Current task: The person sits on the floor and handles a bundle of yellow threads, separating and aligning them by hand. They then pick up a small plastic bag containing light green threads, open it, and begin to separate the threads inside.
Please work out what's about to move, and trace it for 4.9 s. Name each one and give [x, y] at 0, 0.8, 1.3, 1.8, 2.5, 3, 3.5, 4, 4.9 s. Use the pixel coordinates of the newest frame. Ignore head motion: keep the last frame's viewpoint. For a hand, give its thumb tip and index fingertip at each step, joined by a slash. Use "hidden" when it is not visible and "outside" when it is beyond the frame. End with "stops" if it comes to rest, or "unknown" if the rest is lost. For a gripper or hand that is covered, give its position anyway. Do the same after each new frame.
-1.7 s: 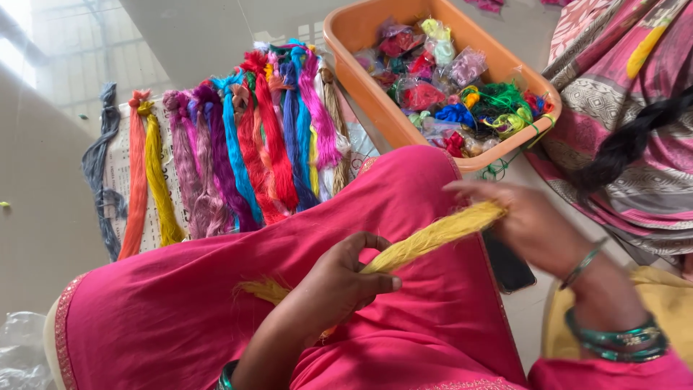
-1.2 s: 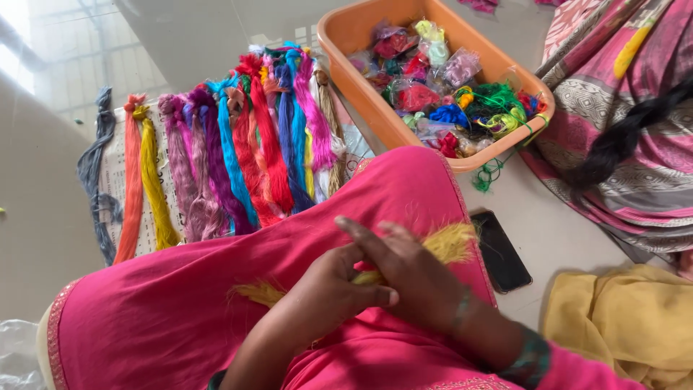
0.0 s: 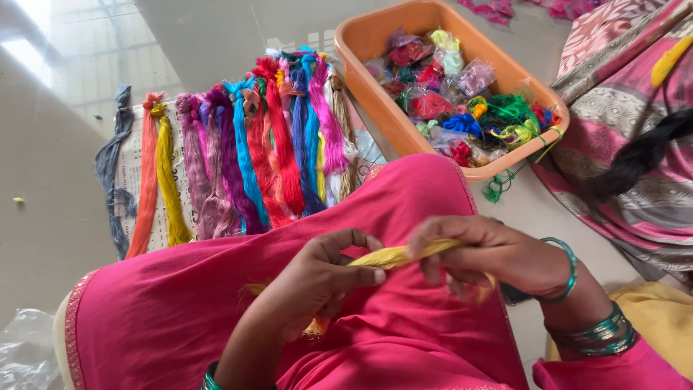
golden yellow thread bundle: [384, 258] [379, 237] [266, 202] [254, 192] [248, 190] [256, 181] [271, 167] [262, 189] [253, 209]
left hand: [382, 272]/[380, 258] [351, 262]/[362, 280] [276, 172]/[296, 178] [246, 153]/[256, 159] [240, 155]/[251, 161] [257, 163]/[254, 159] [260, 155]/[255, 143] [264, 165]/[268, 171] [242, 164]/[249, 167]
right hand: [442, 259]/[415, 256] [454, 193]/[448, 210] [298, 174]/[292, 167] [277, 159]/[271, 170] [272, 164]/[264, 169] [270, 156]/[266, 159] [279, 143]/[274, 152] [278, 157]/[276, 162] [273, 140]/[265, 127]

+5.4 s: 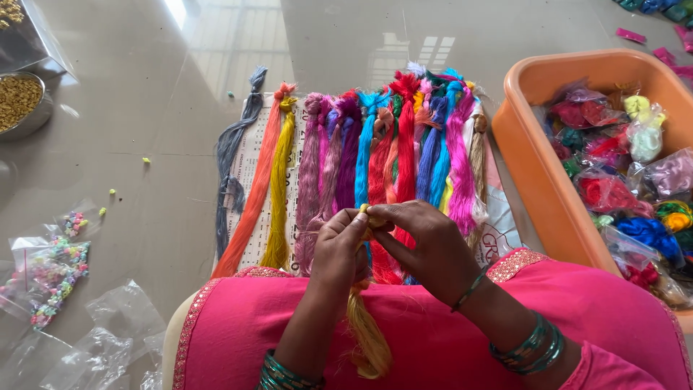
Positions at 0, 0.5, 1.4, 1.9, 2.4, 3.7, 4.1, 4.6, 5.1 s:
golden yellow thread bundle: [357, 290] [358, 288] [368, 242] [355, 252] [363, 261] [404, 191] [421, 203] [447, 206] [431, 203]
left hand: [359, 213]/[371, 220] [369, 214]/[368, 216] [376, 224]/[380, 220] [379, 220]/[382, 212] [383, 240]/[386, 238] [332, 225]/[346, 213] [325, 230]/[329, 223] [338, 235]/[338, 221] [373, 243]/[363, 194]
right hand: [376, 234]/[371, 208] [386, 224]/[384, 211] [436, 195]/[428, 190] [426, 204]/[413, 190] [421, 234]/[405, 202] [489, 170]/[478, 156] [493, 177]/[483, 167] [471, 203]/[460, 186] [460, 185]/[452, 171]

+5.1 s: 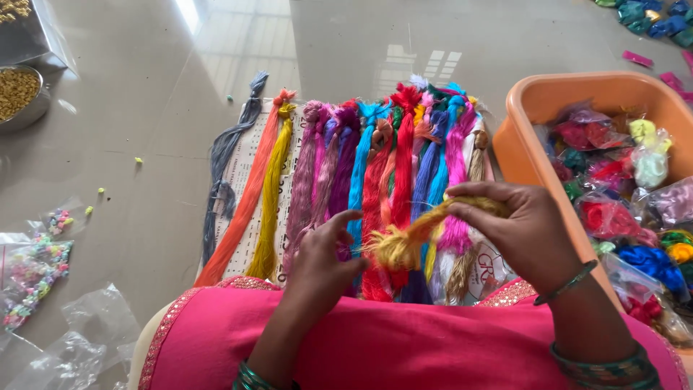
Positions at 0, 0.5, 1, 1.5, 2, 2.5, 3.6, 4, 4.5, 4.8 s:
golden yellow thread bundle: [428, 223] [406, 223] [522, 204] [424, 249] [432, 209] [451, 235] [468, 217] [417, 268] [383, 177] [330, 176]
left hand: [367, 261]/[359, 210] [339, 229]/[345, 207] [336, 242]/[329, 215] [428, 269]/[412, 201] [322, 240]/[324, 242] [384, 278]/[358, 202] [348, 255]/[339, 213] [427, 260]/[406, 196] [361, 275]/[360, 274] [330, 260]/[326, 264]
right hand: [458, 207]/[451, 192] [468, 215]/[454, 196] [595, 154]/[606, 141] [408, 254]/[399, 237] [517, 179]/[510, 165] [446, 206]/[439, 190] [484, 203]/[475, 183] [440, 256]/[419, 233] [416, 113]/[413, 114] [343, 117]/[351, 121]

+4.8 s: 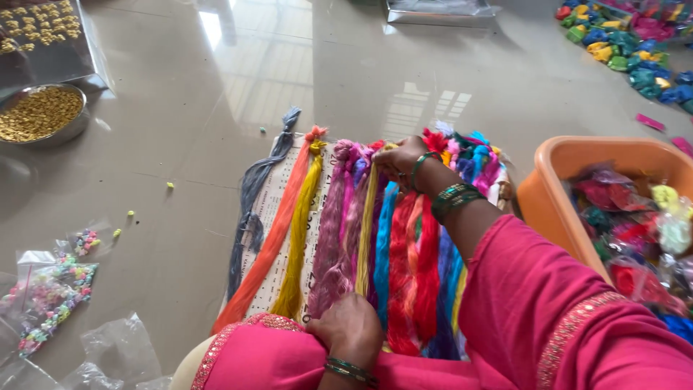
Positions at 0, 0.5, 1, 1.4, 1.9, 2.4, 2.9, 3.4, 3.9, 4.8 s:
golden yellow thread bundle: [367, 222] [344, 224] [366, 232] stops
light green thread bundle: [674, 232] [674, 232] [674, 232] [674, 232] [674, 232] [674, 232] [685, 218] [595, 176] [393, 257] [411, 284]
small clear plastic bag: [675, 227] [675, 227] [675, 227] [675, 227] [675, 227] [675, 227] [686, 213] [606, 171] [410, 260] [415, 288]
left hand: [356, 305]/[350, 307] [355, 294]/[341, 289] [402, 333]/[373, 303] [406, 341]/[377, 299] [405, 338]/[378, 295] [403, 343]/[378, 296] [404, 348]/[380, 298] [417, 292]/[409, 273] [376, 256]/[387, 252] [371, 258]/[392, 252]
right hand: [374, 159]/[381, 162] [467, 179]/[465, 186] [640, 241]/[638, 243] [596, 247]/[591, 250] [651, 266]/[663, 274] [628, 244]/[660, 238] [654, 247]/[662, 231] [603, 178]/[601, 167] [456, 240]/[443, 220] [427, 276]/[411, 249]

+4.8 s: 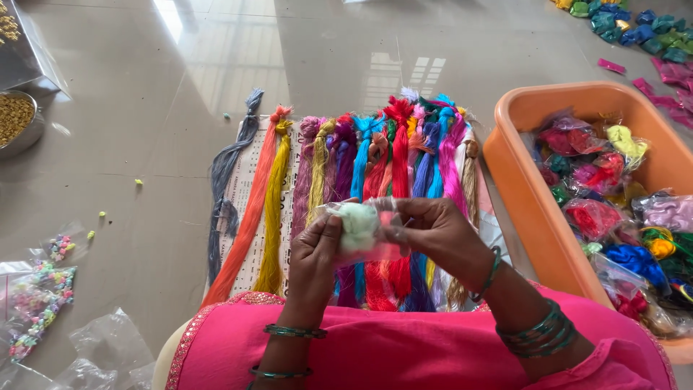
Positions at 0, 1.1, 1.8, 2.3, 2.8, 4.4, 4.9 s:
light green thread bundle: [356, 225] [460, 168] [462, 201] [431, 244] [422, 215] [434, 228] [431, 225]
small clear plastic bag: [361, 229] [416, 224] [387, 223] [364, 226] [361, 212] [133, 240] hidden
left hand: [334, 217]/[355, 210] [393, 241]/[409, 249] [348, 227]/[363, 227] [322, 219]/[338, 217] [325, 220]/[309, 197] [122, 266]/[123, 260] unknown
right hand: [389, 227]/[373, 205] [477, 153]/[460, 149] [467, 155]/[459, 162] [406, 212]/[402, 233] [401, 222]/[399, 219] [420, 183]/[400, 207] [429, 180]/[398, 198]

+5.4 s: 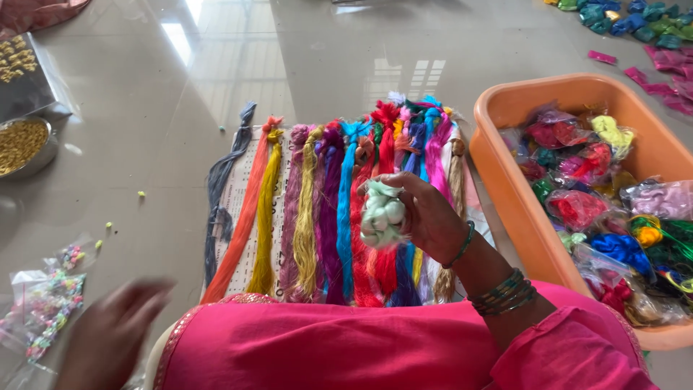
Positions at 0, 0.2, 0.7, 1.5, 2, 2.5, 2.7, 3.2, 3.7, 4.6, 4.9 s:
light green thread bundle: [382, 214] [365, 217] [345, 209] [365, 229] [365, 196] [357, 191] [360, 190] [379, 194] [354, 195] [343, 209] [353, 221]
left hand: [161, 302]/[166, 295] [334, 231]/[339, 224] [345, 224]/[344, 220] [346, 220]/[344, 211] [324, 215]/[325, 202] [314, 215]/[315, 182] [320, 217]/[321, 177] [311, 203]/[358, 185] [290, 198]/[312, 203] [286, 196]/[298, 213] [303, 195]/[342, 203]
right hand: [391, 177]/[368, 191] [379, 196]/[359, 188] [368, 210]/[357, 180] [378, 199]/[361, 186] [397, 180]/[378, 185] [396, 189]/[379, 175] [399, 185]/[380, 174] [407, 171]/[384, 172] [402, 169]/[366, 177] [371, 216]/[360, 199] [365, 242]/[353, 216]

